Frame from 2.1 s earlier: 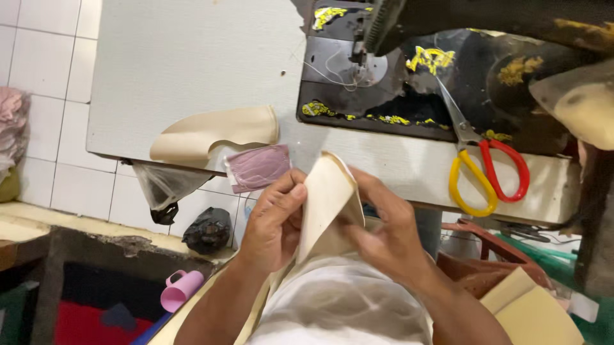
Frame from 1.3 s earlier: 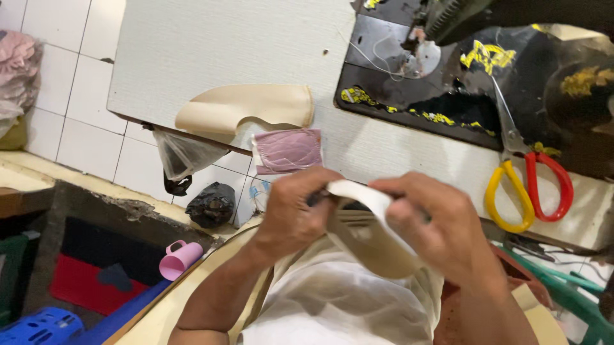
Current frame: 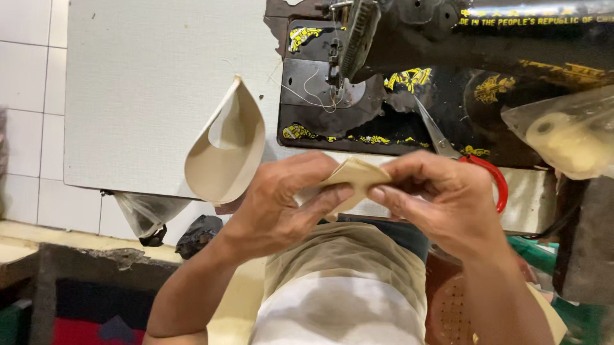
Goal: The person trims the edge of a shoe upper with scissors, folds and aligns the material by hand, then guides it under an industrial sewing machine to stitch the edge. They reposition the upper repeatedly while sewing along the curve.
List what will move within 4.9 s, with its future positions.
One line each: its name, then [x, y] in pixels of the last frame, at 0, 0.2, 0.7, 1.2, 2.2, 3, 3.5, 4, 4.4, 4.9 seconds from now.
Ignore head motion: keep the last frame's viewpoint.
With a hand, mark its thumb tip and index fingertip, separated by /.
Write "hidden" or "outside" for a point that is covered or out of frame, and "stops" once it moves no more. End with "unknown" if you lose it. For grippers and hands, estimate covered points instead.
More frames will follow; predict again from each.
beige shoe upper lining: [350, 184] [299, 199] [304, 229] [311, 263] [324, 260] [300, 235] [309, 249] [303, 248] [287, 245] [286, 246]
scissors with red and yellow handles: [453, 156] [453, 156] [400, 247] [355, 239] [387, 222] [408, 262] [385, 211] [366, 223] [361, 257] [354, 262]
left hand: [344, 197]/[345, 175] [300, 193]/[305, 183] [283, 195]/[288, 182] [301, 235]/[312, 217] [338, 285]/[326, 229] [301, 251]/[288, 234] [317, 247]/[317, 230] [321, 246]/[319, 219] [298, 260]/[306, 237] [294, 258]/[306, 233]
right hand: [381, 194]/[381, 176] [442, 191]/[463, 174] [398, 262]/[375, 268] [340, 253]/[360, 220] [353, 253]/[355, 241] [415, 285]/[381, 267] [350, 236]/[348, 224] [337, 235]/[346, 237] [366, 287]/[338, 254] [354, 294]/[333, 252]

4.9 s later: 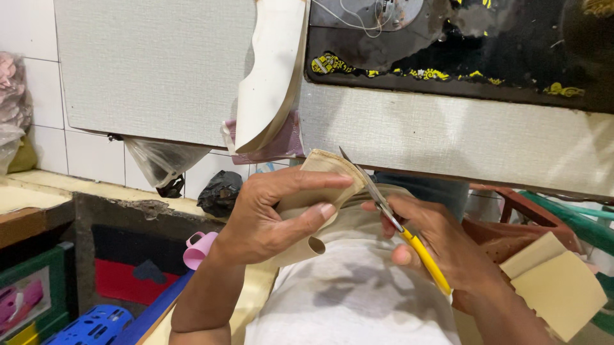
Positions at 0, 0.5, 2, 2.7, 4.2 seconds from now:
beige shoe upper lining: [317, 198] [316, 198] [322, 199] [326, 208] [362, 192]
scissors with red and yellow handles: [395, 220] [392, 217] [396, 223] [398, 226] [571, 117]
left hand: [327, 211]/[342, 183] [329, 210]/[343, 182] [328, 220]/[352, 201] [329, 232]/[355, 214] [360, 191]/[357, 183]
right hand: [400, 256]/[368, 208] [398, 254]/[368, 208] [393, 260]/[389, 223] [399, 259]/[411, 236] [371, 212]/[384, 191]

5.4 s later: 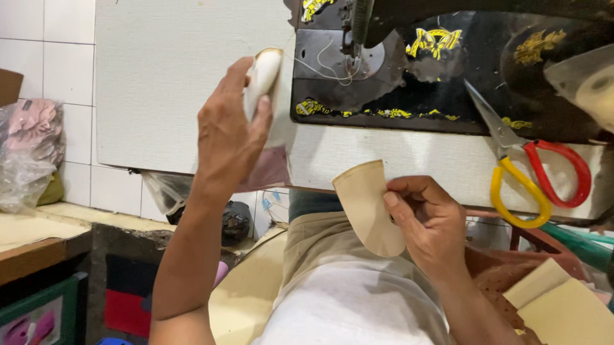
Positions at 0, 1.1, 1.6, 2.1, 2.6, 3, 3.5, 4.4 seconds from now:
white shoe upper with tan inside: [262, 88] [333, 177] [326, 185] [332, 187] [337, 200] [321, 129] [306, 115] [306, 115]
beige shoe upper lining: [367, 206] [358, 218] [375, 202] [374, 220] [395, 214] [420, 210] [373, 200] [378, 218]
left hand: [265, 99]/[251, 59] [335, 196]/[321, 132] [320, 193]/[302, 139] [327, 195]/[315, 145] [337, 193]/[326, 151] [292, 82]/[289, 50] [367, 195]/[370, 191] [354, 219]/[363, 197]
right hand: [390, 197]/[391, 187] [340, 239]/[355, 190] [396, 200]/[393, 190] [400, 209]/[404, 196] [423, 202]/[436, 188] [447, 172]/[437, 161] [387, 178]/[392, 162] [397, 190]/[393, 182]

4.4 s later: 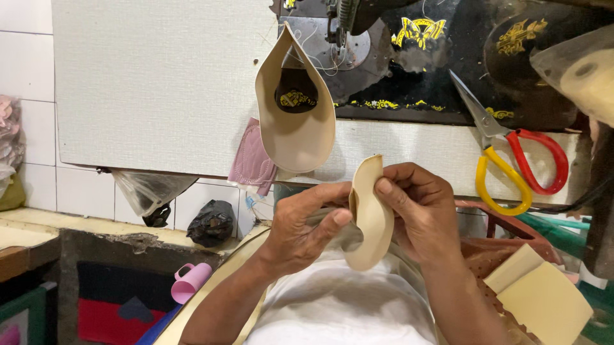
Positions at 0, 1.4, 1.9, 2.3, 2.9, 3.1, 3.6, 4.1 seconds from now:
beige shoe upper lining: [369, 213] [325, 208] [335, 218] [345, 231] [355, 212] [360, 199] [355, 204] [364, 202]
left hand: [346, 215]/[354, 192] [330, 200]/[325, 177] [350, 219]/[338, 173] [346, 259]/[345, 216] [340, 235]/[340, 215] [335, 210]/[328, 199] [344, 223]/[325, 214] [352, 215]/[333, 212]
right hand: [387, 184]/[383, 176] [349, 197]/[352, 180] [349, 225]/[359, 216] [363, 222]/[364, 211] [369, 202]/[364, 189] [380, 193]/[378, 174] [367, 210]/[374, 187] [391, 194]/[405, 183]

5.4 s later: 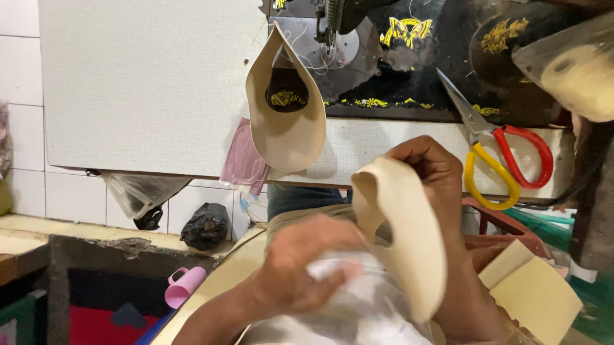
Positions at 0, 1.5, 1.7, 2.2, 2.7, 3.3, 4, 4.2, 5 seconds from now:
white shoe upper with tan inside: [286, 105] [286, 105] [286, 105] [286, 105] [286, 105] [286, 105] [275, 91] [272, 78] [356, 182]
beige shoe upper lining: [403, 230] [348, 231] [338, 224] [352, 219] [367, 236] [382, 188] [383, 170] [383, 189] [374, 228]
left hand: [362, 267]/[359, 228] [325, 202]/[328, 189] [314, 195]/[325, 190] [343, 235]/[352, 218] [354, 250]/[350, 234] [362, 238]/[343, 214] [266, 84]/[238, 58] [265, 61]/[241, 32] [330, 191]/[321, 150]
right hand: [382, 171]/[391, 161] [349, 196]/[347, 189] [346, 199]/[344, 194] [383, 222]/[373, 210] [385, 228]/[384, 217] [411, 167]/[425, 163] [406, 137]/[412, 129] [399, 152]/[400, 141] [387, 170]/[409, 163]

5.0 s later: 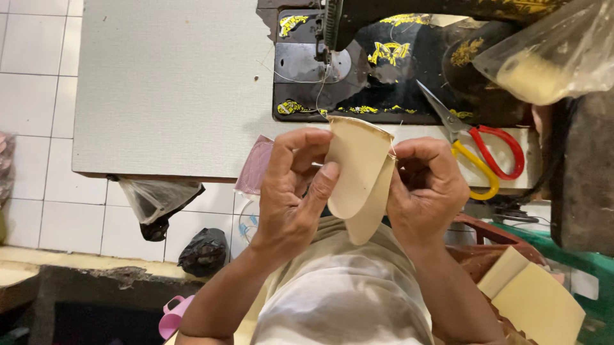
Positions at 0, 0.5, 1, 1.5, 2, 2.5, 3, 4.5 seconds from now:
white shoe upper with tan inside: [357, 165] [360, 188] [337, 193] [341, 196] [341, 197] [359, 219] [303, 200] [359, 211]
beige shoe upper lining: [374, 211] [381, 212] [363, 207] [369, 206] [372, 205] [392, 216] [388, 208] hidden
left hand: [336, 169]/[326, 136] [344, 182]/[333, 138] [327, 179]/[327, 167] [329, 187]/[328, 174] [329, 187]/[333, 173] [334, 205]/[338, 158] [273, 168]/[278, 149] [339, 201]/[334, 163]
right hand: [382, 158]/[401, 151] [386, 161]/[403, 157] [365, 185]/[377, 177] [371, 188]/[381, 180] [373, 188]/[380, 172] [380, 184]/[375, 169] [401, 172]/[404, 158] [365, 180]/[365, 166]

